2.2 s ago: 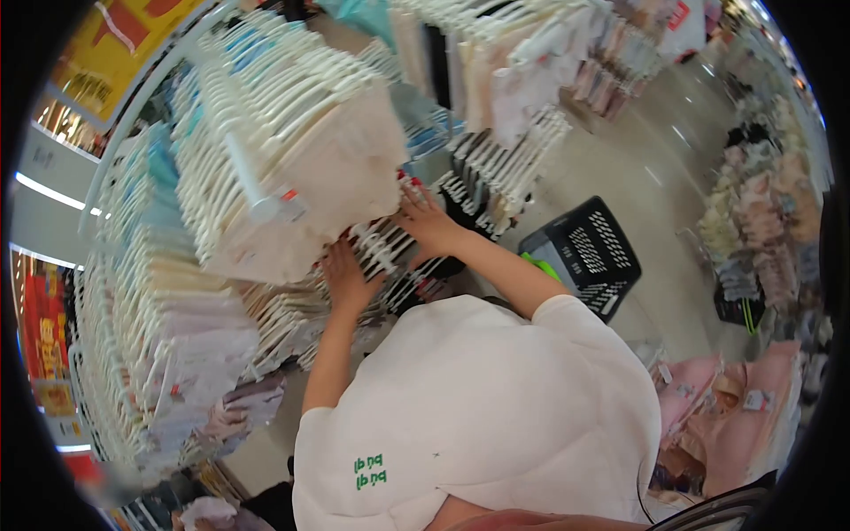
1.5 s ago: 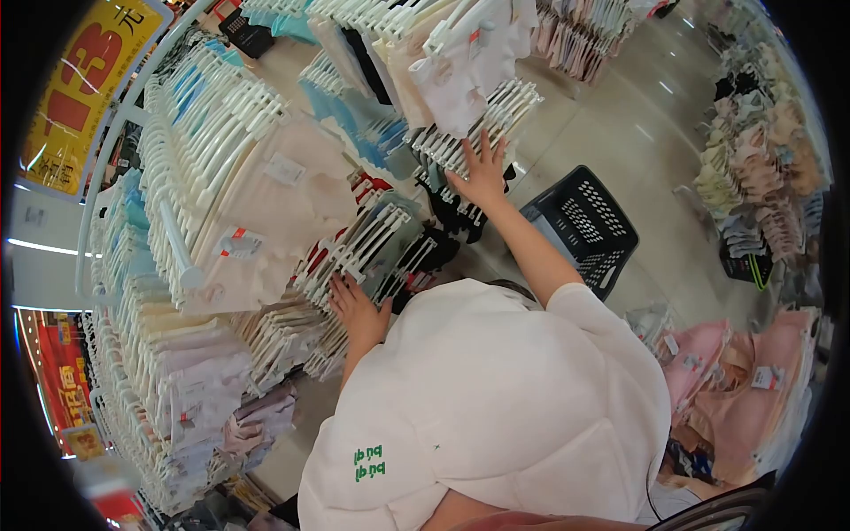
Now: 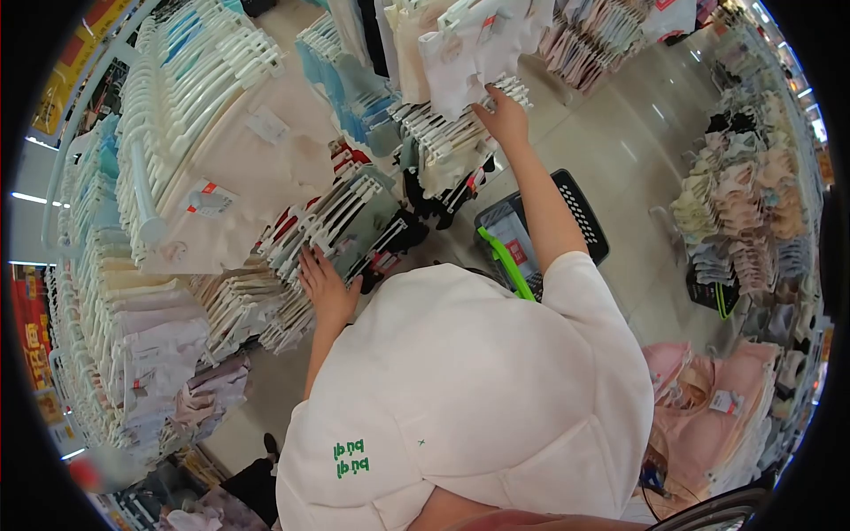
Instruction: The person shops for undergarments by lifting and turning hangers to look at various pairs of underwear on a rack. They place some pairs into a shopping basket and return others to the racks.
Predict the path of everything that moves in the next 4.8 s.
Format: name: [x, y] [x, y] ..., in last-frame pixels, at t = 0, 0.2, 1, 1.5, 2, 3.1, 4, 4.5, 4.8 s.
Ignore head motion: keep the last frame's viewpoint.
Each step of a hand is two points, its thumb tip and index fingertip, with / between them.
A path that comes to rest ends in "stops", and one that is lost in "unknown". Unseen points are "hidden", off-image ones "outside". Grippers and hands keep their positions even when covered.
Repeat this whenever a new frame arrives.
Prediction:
black shopping basket with green handle: [542, 236] [542, 236] [542, 236] [542, 236] [542, 236] [542, 236] [545, 240] [561, 228] [571, 217]
right hand: [475, 108]/[489, 89] [475, 109]/[489, 89] [446, 141]/[488, 125] [447, 141]/[481, 124] [378, 222]/[362, 186] [433, 235]/[451, 200] [504, 276]/[514, 275] [520, 268]/[529, 261] [543, 253]/[552, 248]

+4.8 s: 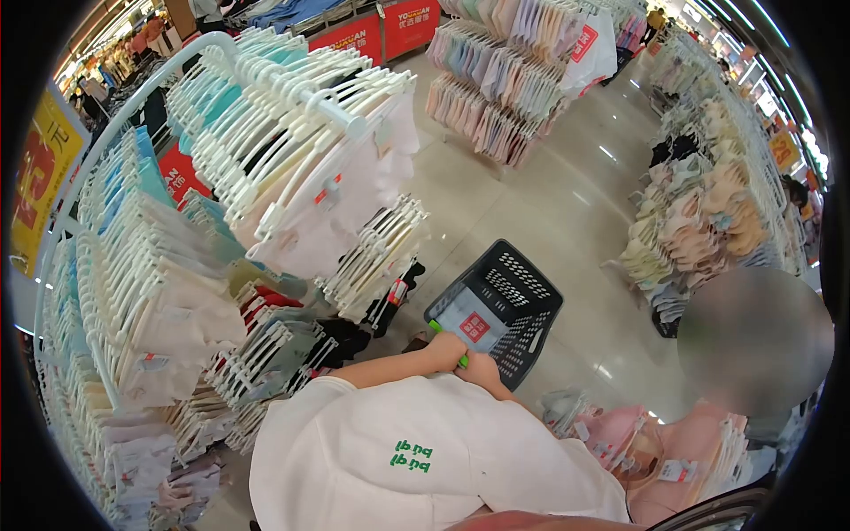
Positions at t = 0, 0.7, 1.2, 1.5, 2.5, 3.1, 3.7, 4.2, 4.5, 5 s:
black shopping basket with green handle: [497, 313] [531, 240] [534, 186] [521, 163] [439, 81] [377, 64] [319, 51] [261, 65] [229, 75] [191, 76]
left hand: [456, 361]/[457, 355] [511, 303]/[508, 297] [544, 250]/[538, 248] [541, 215]/[535, 215] [469, 125]/[464, 126] [426, 96]/[421, 101] [371, 78]/[367, 84] [323, 83]/[319, 91] [291, 97]/[289, 104] [245, 110]/[243, 118]
right hand: [454, 368]/[466, 360] [519, 305]/[523, 298] [555, 243]/[554, 236] [550, 210]/[551, 202] [471, 115]/[472, 113] [423, 87]/[423, 82] [366, 70]/[365, 66] [313, 76]/[310, 73] [281, 90]/[277, 89] [238, 107]/[234, 110]

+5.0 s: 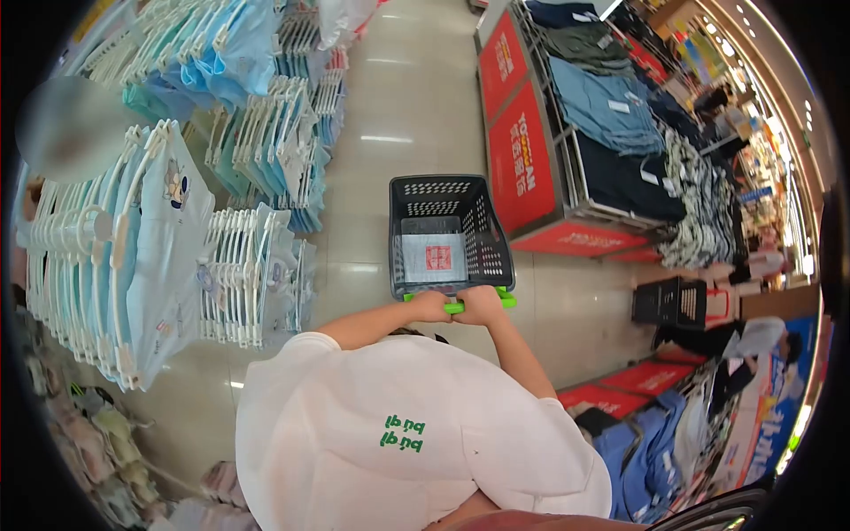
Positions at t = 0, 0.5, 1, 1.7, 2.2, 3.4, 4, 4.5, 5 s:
black shopping basket with green handle: [448, 238] [474, 75] outside outside outside hidden hidden hidden hidden
light blue cartoon briefs on hanger: [246, 53] [246, 53] [246, 53] [246, 53] [246, 53] [259, 44] [253, 35] stops
left hand: [450, 324]/[446, 312] [478, 256]/[475, 250] [437, 102]/[442, 92] outside [264, 39]/[219, 35] [236, 30]/[226, 39] [232, 42]/[218, 46] [212, 45]/[196, 48] [166, 62]/[152, 68]
right hand: [454, 316]/[463, 306] [486, 247]/[493, 243] [485, 158]/[492, 157] [471, 96]/[471, 96] [327, 11]/outside outside outside outside outside

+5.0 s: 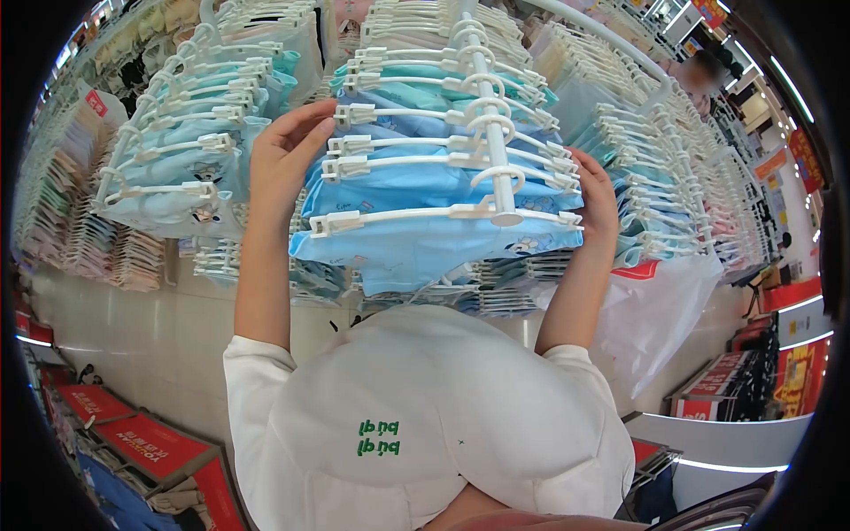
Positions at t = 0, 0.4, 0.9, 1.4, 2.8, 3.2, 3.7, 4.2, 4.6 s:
light blue cartoon briefs on hanger: [432, 244] [432, 244] [432, 244] [432, 244] [432, 244] [432, 244] [439, 233] [446, 241] [438, 227]
periwinkle blue briefs on hanger: [438, 125] [447, 127] [447, 127] [451, 131] [441, 128] [445, 142] [446, 129] stops
left hand: [329, 123]/[331, 102] [338, 128]/[340, 109] [338, 118]/[339, 101] [341, 122]/[342, 103] [339, 117]/[333, 88] [336, 144]/[333, 121] [283, 213]/[300, 166] [357, 252]/[314, 188] [360, 232]/[316, 167]
right hand: [573, 161]/[563, 149] [574, 149]/[566, 142] [574, 130]/[565, 124] [586, 136]/[577, 128] [601, 154]/[566, 137] [614, 167]/[568, 145] [604, 231]/[591, 195] [569, 246]/[581, 212] [570, 223]/[583, 189]

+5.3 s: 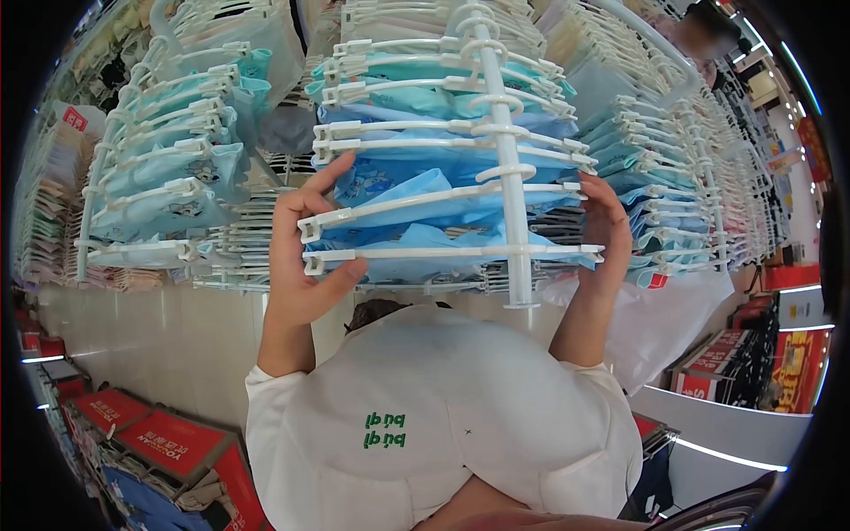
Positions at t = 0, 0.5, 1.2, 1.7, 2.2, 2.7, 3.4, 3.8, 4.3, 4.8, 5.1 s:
light blue cartoon briefs on hanger: [445, 259] [438, 273] [443, 270] [447, 261] [434, 229] stops
bright blue briefs on hanger: [438, 208] [441, 220] [462, 216] [462, 216] hidden hidden hidden hidden hidden hidden hidden
pale gray-blue briefs on hanger: hidden hidden hidden [438, 318] [438, 318] [432, 316] [427, 307] [424, 291] [420, 293] [419, 285] [420, 280]
left hand: [368, 261]/[325, 210] [342, 268]/[301, 199] [337, 274]/[304, 227] [350, 289]/[336, 269] [365, 302]/[336, 276] [379, 301]/[379, 292] [378, 308]/[379, 298] [372, 297]/[375, 287] [370, 298]/[375, 290] [376, 297]/[376, 286] [375, 288]/[376, 278]
right hand: [626, 222]/[586, 184] [633, 274]/[602, 212] [583, 281]/[605, 250] [571, 314]/[615, 270] [499, 406]/[513, 397] [477, 425]/[489, 423] stops

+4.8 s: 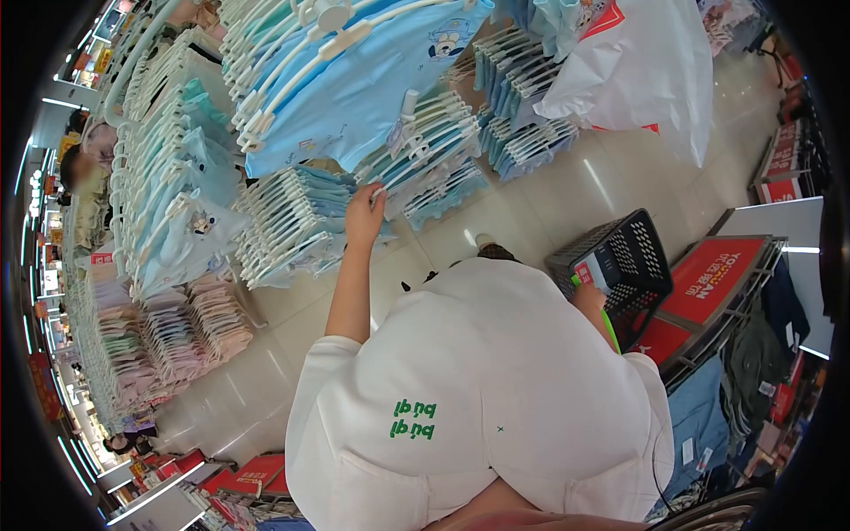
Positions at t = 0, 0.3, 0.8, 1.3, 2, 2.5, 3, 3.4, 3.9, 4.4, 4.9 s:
black shopping basket with green handle: [611, 273] [611, 275] [610, 277] [609, 279] [609, 279] [628, 278] [664, 263] [690, 232] [716, 188] [720, 156] [729, 134]
white plastic bag with red logo: [637, 76] [637, 76] [637, 76] [637, 76] [637, 76] [637, 76] [637, 76] [637, 76] [629, 64] [624, 63] [691, 43]
left hand: [383, 193]/[380, 185] [380, 187]/[378, 181] [379, 193]/[382, 182] [381, 198]/[382, 186] [381, 203]/[379, 187] [443, 267]/[443, 254] [546, 220]/[545, 201] [649, 127]/[673, 98] [664, 79]/[672, 81] [658, 72]/[661, 66] [736, 71]/[729, 60]
right hand: [575, 298]/[583, 293] [576, 297]/[583, 293] [576, 297]/[582, 294] [575, 299]/[582, 295] [574, 299]/[579, 297] [589, 312]/[600, 324] [619, 292]/[626, 303] [657, 258]/[663, 269] [699, 203]/[706, 214] [715, 175]/[720, 181] [725, 155]/[729, 159]

